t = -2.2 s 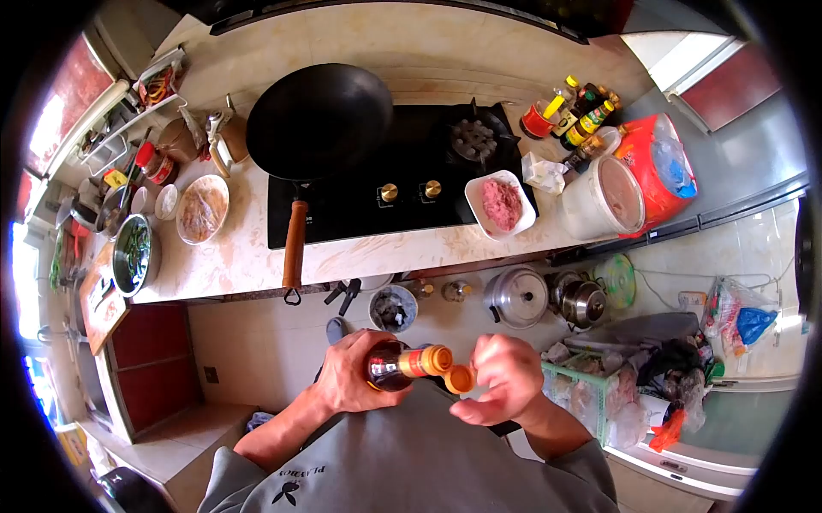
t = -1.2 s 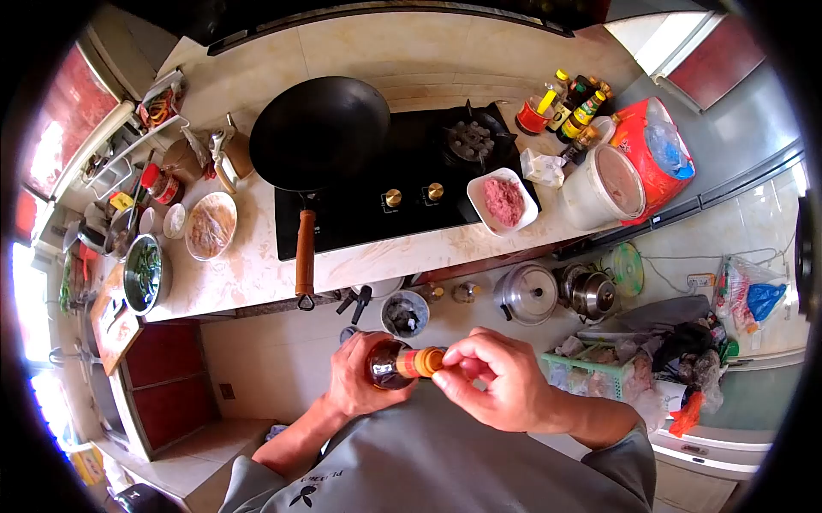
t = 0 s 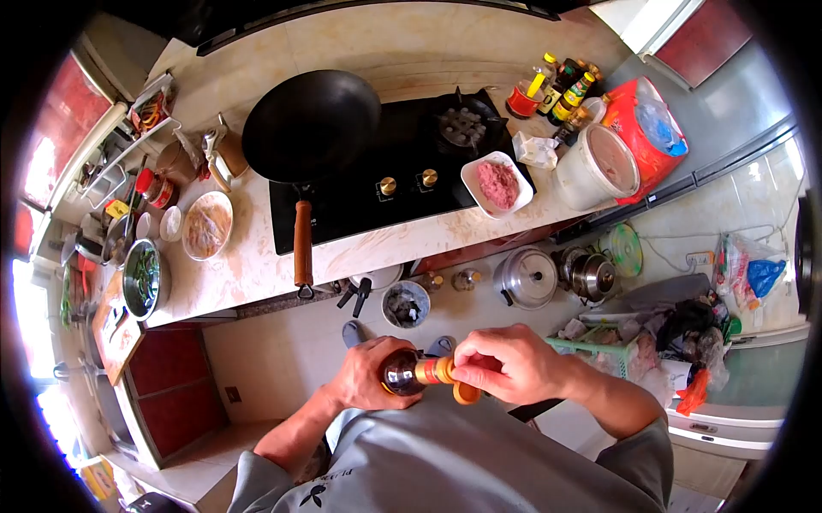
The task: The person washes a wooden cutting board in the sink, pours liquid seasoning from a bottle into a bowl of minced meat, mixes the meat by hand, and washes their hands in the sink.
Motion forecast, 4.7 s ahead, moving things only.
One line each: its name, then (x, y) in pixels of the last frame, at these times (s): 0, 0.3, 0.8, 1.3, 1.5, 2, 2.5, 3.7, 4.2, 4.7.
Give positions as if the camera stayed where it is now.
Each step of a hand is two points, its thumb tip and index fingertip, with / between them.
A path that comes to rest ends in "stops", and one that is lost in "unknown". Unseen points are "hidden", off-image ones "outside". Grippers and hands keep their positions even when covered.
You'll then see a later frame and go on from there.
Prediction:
brown seasoning bottle with orange cap: (408, 372) (406, 378) (409, 393) (409, 397) (409, 402) (399, 392) (335, 372) (536, 239) (544, 214) (540, 211)
left hand: (416, 394)/(413, 350) (407, 407)/(416, 363) (410, 413)/(417, 373) (406, 415)/(419, 382) (408, 418)/(423, 386) (405, 409)/(412, 374) (363, 397)/(347, 345) (383, 338)/(374, 333) (386, 381)/(383, 384) (376, 373)/(375, 375)
right hand: (457, 377)/(465, 362) (455, 408)/(472, 387) (442, 418)/(485, 400) (453, 424)/(483, 409) (456, 426)/(485, 413) (449, 378)/(478, 377) (418, 324)/(424, 323) (525, 253)/(542, 229) (540, 229)/(551, 208) (538, 225)/(549, 204)

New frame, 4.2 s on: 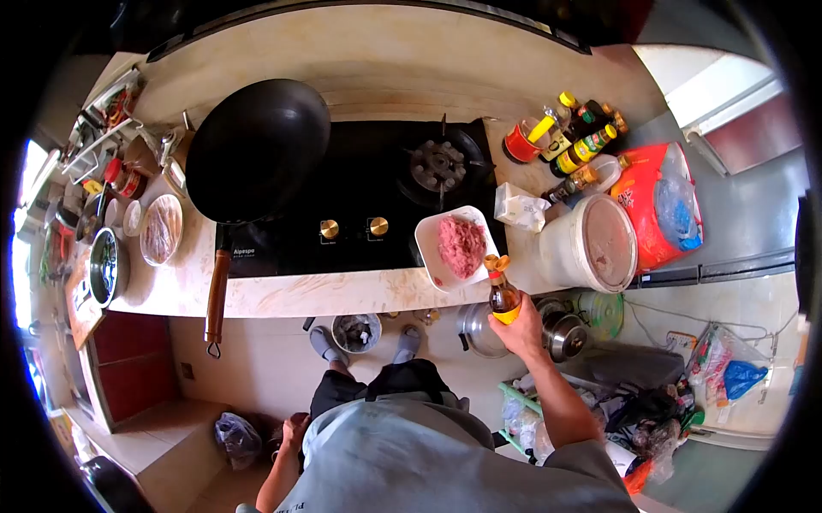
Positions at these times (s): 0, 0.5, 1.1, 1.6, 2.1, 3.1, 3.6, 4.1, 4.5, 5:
brown seasoning bottle with orange cap: (503, 298) (502, 292) (504, 290) (489, 309) (504, 321) (559, 166) stops
left hand: (310, 415)/(309, 415) (300, 407)/(301, 407) (307, 377)/(306, 372) (525, 295)/(500, 268) (537, 295)/(532, 287) (581, 156)/(572, 145) (574, 165)/(566, 149) (462, 229)/(446, 223) (480, 267)/(480, 239) (474, 243)/(480, 228)
right hand: (492, 316)/(514, 293) (491, 311)/(513, 286) (489, 310)/(512, 285) (460, 325)/(491, 296) (487, 332)/(518, 311) (525, 376)/(534, 367) (527, 337)/(526, 331) (498, 267)/(484, 268) stops

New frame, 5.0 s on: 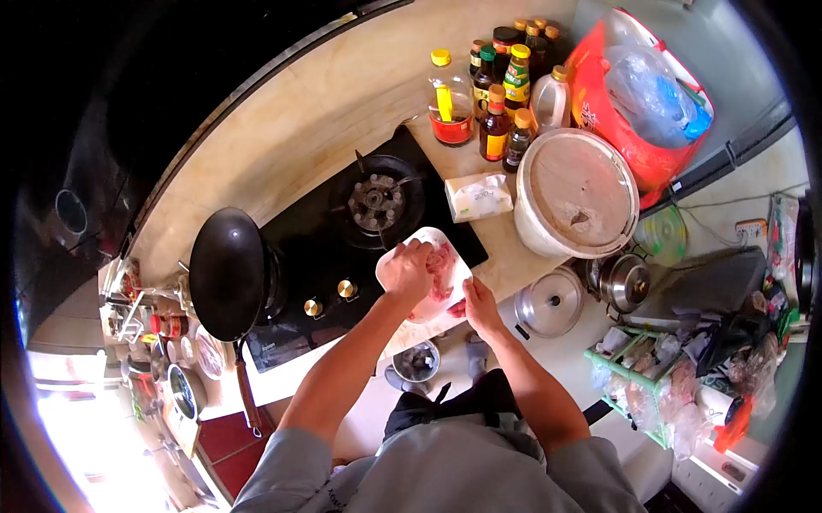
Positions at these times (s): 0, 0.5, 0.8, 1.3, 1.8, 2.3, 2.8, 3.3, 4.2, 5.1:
left hand: (428, 267)/(429, 249) (431, 276)/(437, 259) (440, 302)/(438, 260) (428, 293)/(426, 266) (434, 282)/(429, 260) (430, 281)/(424, 264) (426, 286)/(427, 263) (443, 280)/(441, 272) (423, 297)/(415, 264) (417, 293)/(425, 261)

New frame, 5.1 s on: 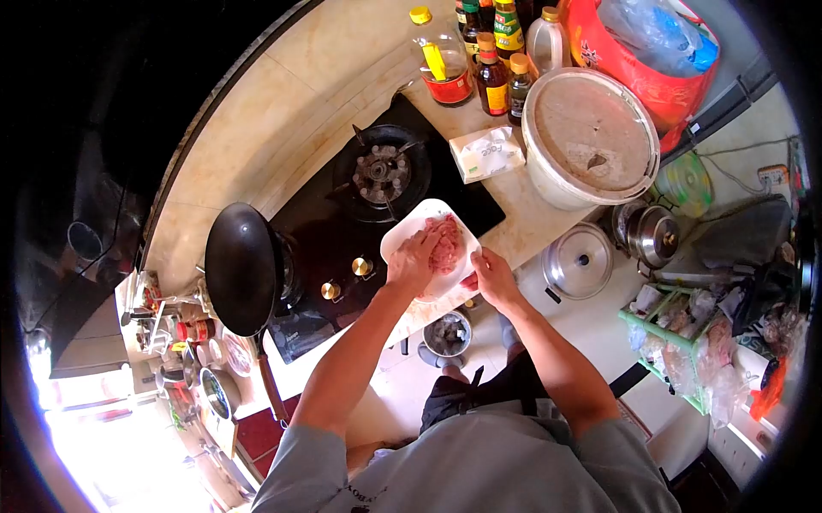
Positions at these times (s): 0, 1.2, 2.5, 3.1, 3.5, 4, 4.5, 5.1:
white square bowl of minced meat: (430, 248) (431, 248) (429, 253) (429, 254) (427, 254) (429, 253) (427, 253) (423, 271)
left hand: (433, 262)/(438, 228) (445, 260)/(451, 235) (430, 268)/(429, 240) (437, 270)/(424, 236) (422, 259)/(425, 232) (426, 277)/(426, 267) (404, 272)/(400, 272) (432, 283)/(429, 254)
right hand: (474, 252)/(465, 263) (474, 254)/(465, 264) (472, 257)/(462, 266) (470, 256)/(462, 266) (470, 258)/(461, 266) (470, 257)/(462, 267) (461, 260)/(460, 254) (461, 287)/(458, 273)

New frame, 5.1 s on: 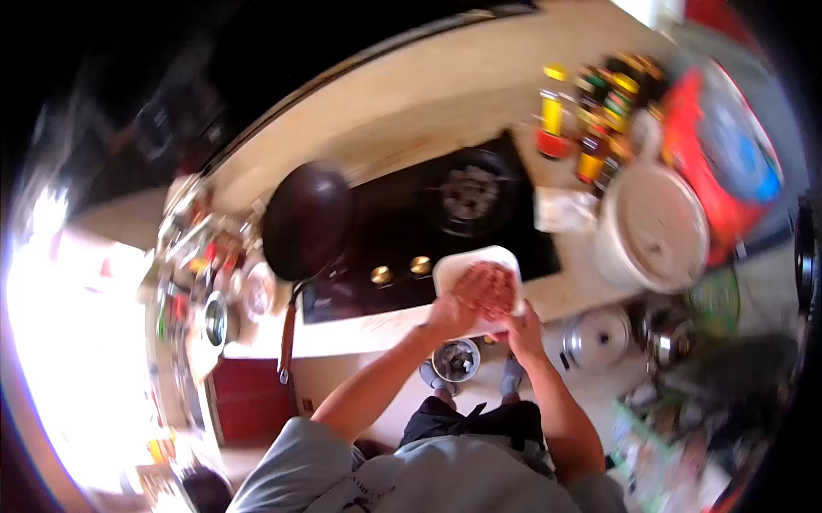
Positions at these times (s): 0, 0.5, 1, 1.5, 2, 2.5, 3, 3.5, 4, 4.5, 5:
white square bowl of minced meat: (479, 287) (373, 396) (245, 395) (234, 370) (234, 343) (237, 333) stops
left hand: (481, 301)/(489, 275) (350, 409)/(342, 386) (207, 425)/(204, 405) (214, 389)/(210, 392) (228, 349)/(229, 345) (224, 350)/(224, 345) (184, 372)/(182, 375) (176, 375)/(174, 371) (180, 377)/(179, 374) (187, 396)/(189, 393) (173, 389)/(174, 382)
right hand: (505, 314)/(506, 302) (416, 398)/(408, 387) (270, 397)/(268, 390) (253, 371)/(254, 367) (253, 347)/(254, 341) (256, 327)/(260, 329) (250, 325)/(258, 322) (177, 365)/(180, 364) (152, 381)/(151, 375) (175, 373)/(173, 371) (176, 387)/(181, 384)

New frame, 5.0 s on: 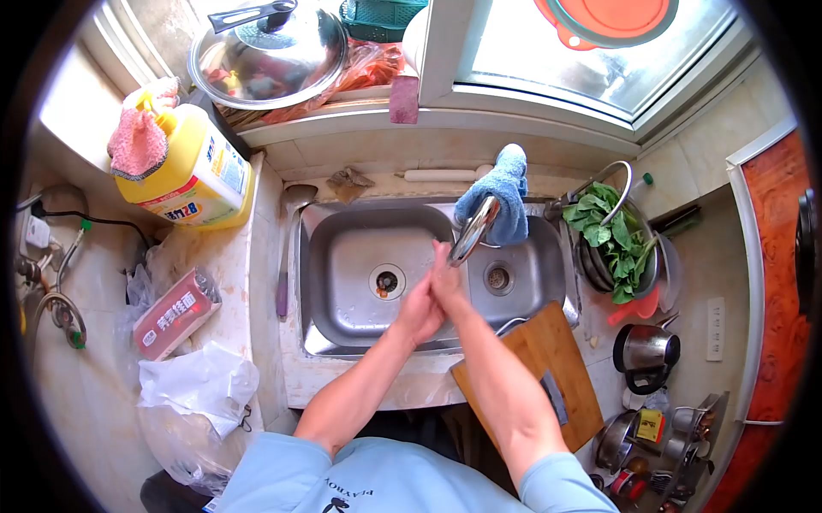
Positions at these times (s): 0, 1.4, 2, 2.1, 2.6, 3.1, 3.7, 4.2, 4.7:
left hand: (430, 267)/(451, 258) (420, 255)/(426, 259) (431, 271)/(441, 275) (433, 259)/(443, 265) (406, 280)/(407, 274) (390, 290)/(388, 283) (446, 351)/(443, 343) (537, 454)/(538, 442) (475, 372)/(461, 354)
right hand: (431, 252)/(434, 242) (434, 251)/(417, 254) (412, 269)/(406, 266) (429, 268)/(424, 265) (466, 253)/(470, 253) (493, 371)/(496, 365) (563, 488)/(566, 487) (572, 506)/(581, 502) (571, 450)/(563, 452)

